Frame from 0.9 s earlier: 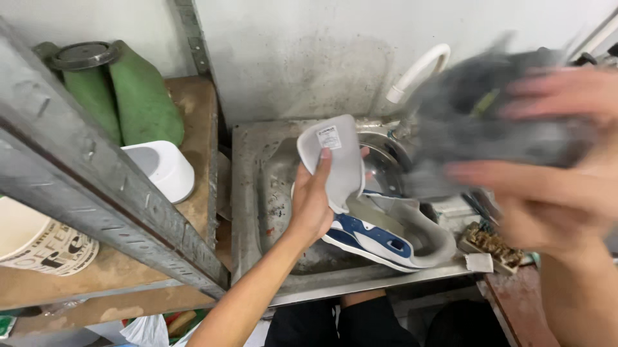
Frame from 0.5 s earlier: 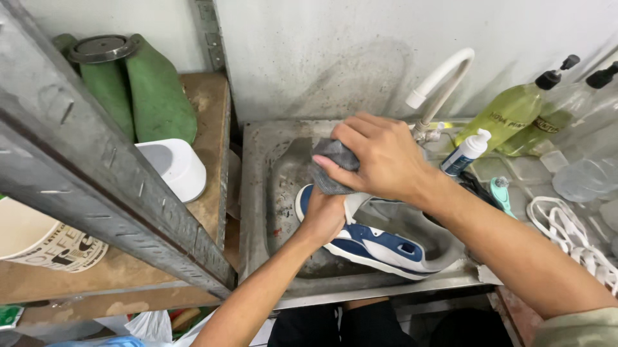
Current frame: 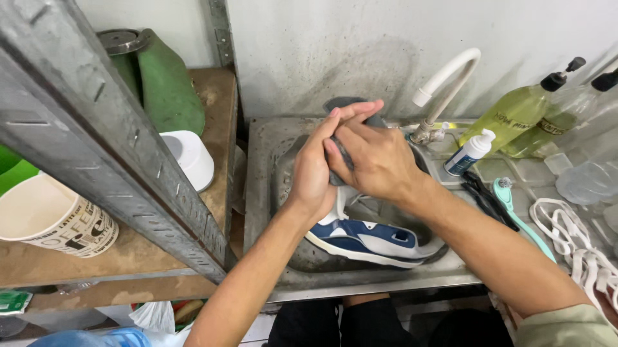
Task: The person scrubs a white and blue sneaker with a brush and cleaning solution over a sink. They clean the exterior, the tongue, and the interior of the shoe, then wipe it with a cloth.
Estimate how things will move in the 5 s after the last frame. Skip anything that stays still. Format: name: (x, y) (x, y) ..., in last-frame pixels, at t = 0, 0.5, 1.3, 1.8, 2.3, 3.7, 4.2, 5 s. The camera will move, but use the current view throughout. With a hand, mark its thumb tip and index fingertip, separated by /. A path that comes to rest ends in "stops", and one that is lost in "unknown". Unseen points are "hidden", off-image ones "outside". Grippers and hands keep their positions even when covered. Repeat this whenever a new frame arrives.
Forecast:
white and blue sneaker: (370, 234) (349, 179) (383, 216) (389, 232) (385, 229) (373, 225) (381, 250) (371, 244)
gray cloth: (350, 130) (415, 99) (413, 150) (414, 171) (429, 142) (423, 160) (524, 150) (470, 138)
left hand: (339, 114)/(370, 106) (319, 177)/(320, 154) (343, 204)/(364, 194) (355, 217)/(376, 213) (338, 218)/(368, 206) (324, 229)/(350, 215) (338, 227)/(382, 255) (326, 228)/(359, 226)
right hand: (327, 149)/(342, 151) (437, 54)/(447, 107) (378, 191)/(381, 162) (390, 185)/(430, 180) (453, 137)/(441, 151) (431, 149)/(412, 158) (577, 175)/(514, 116) (495, 120)/(496, 139)

